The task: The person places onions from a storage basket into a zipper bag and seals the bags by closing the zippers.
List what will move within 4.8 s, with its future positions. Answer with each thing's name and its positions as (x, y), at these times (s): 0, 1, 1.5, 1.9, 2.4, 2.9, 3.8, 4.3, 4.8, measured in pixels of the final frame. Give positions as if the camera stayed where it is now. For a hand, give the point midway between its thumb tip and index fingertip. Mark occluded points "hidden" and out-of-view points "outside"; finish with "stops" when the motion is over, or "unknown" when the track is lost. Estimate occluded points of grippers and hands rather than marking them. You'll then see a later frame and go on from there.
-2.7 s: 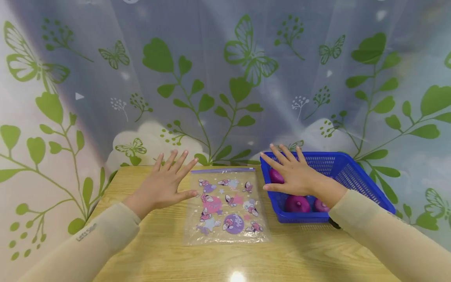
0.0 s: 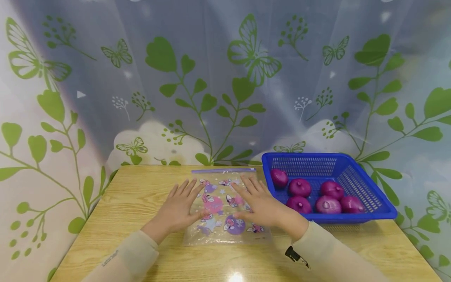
clear cartoon-print zipper bag: (226, 206) (226, 206) (226, 206) (226, 206) (226, 206) (224, 206) (219, 209) stops
left hand: (208, 194) (205, 194) (207, 196) (207, 199) (211, 206) (209, 211) (202, 207) (202, 207) (200, 217)
right hand: (233, 194) (233, 198) (236, 199) (236, 202) (235, 207) (235, 214) (226, 228) (229, 214) (233, 211)

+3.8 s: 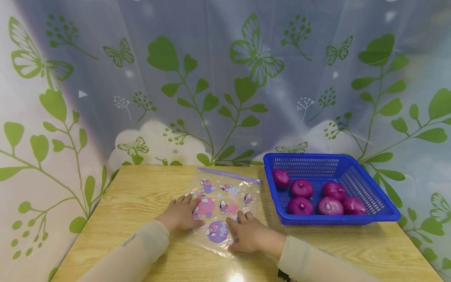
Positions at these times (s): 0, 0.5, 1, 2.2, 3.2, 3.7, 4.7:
clear cartoon-print zipper bag: (220, 210) (219, 210) (219, 211) (211, 214) (210, 213) (211, 212) (208, 209)
left hand: (203, 207) (203, 208) (201, 217) (197, 205) unknown
right hand: (227, 228) (230, 215) (234, 212) (228, 224) (237, 208) (235, 213) (233, 212)

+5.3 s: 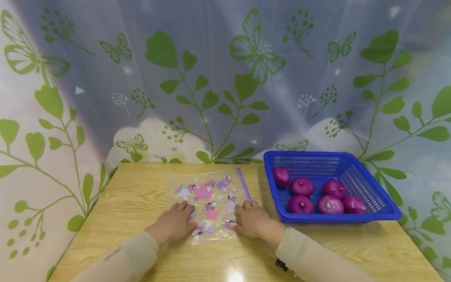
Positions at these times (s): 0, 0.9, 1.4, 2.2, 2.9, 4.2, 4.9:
left hand: (197, 212) (197, 207) (201, 211) (202, 211) (201, 212) (201, 211) (216, 202)
right hand: (234, 213) (233, 217) (240, 205) (243, 193) (241, 195) (237, 188) (236, 185)

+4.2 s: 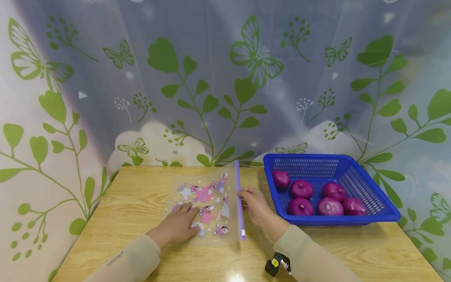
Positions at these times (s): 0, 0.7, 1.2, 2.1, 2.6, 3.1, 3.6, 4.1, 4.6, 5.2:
left hand: (202, 214) (216, 204) (226, 200) (234, 200) (232, 200) (228, 201) (225, 198) (222, 196) (219, 195) (217, 190)

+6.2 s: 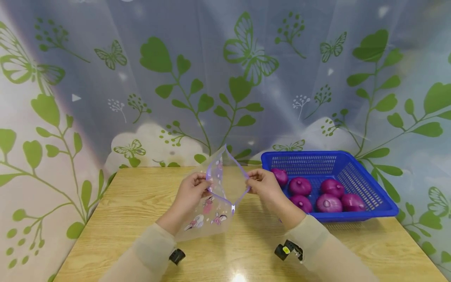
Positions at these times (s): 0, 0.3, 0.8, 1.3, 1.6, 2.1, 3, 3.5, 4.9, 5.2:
clear cartoon-print zipper bag: (213, 201) (214, 199) (217, 194) (219, 194) (219, 194) (220, 193) (224, 196) stops
left hand: (212, 179) (210, 177) (210, 176) (208, 175) (207, 175) (205, 176) (214, 178) (219, 179) (223, 182) (225, 182)
right hand: (245, 178) (248, 176) (256, 172) (261, 172) (263, 172) (266, 171) (264, 172) (263, 173) (257, 176) (257, 176)

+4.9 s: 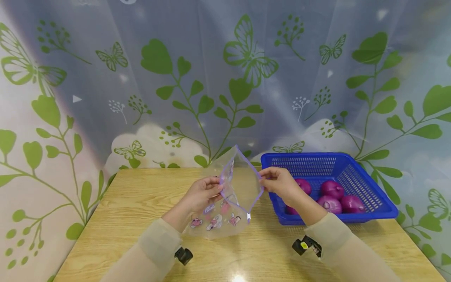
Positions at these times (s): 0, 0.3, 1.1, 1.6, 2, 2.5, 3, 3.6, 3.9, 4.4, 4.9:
right hand: (257, 177) (257, 177) (267, 167) (271, 164) (272, 161) (274, 151) (272, 148) (275, 154) (275, 158) (274, 165) (275, 170)

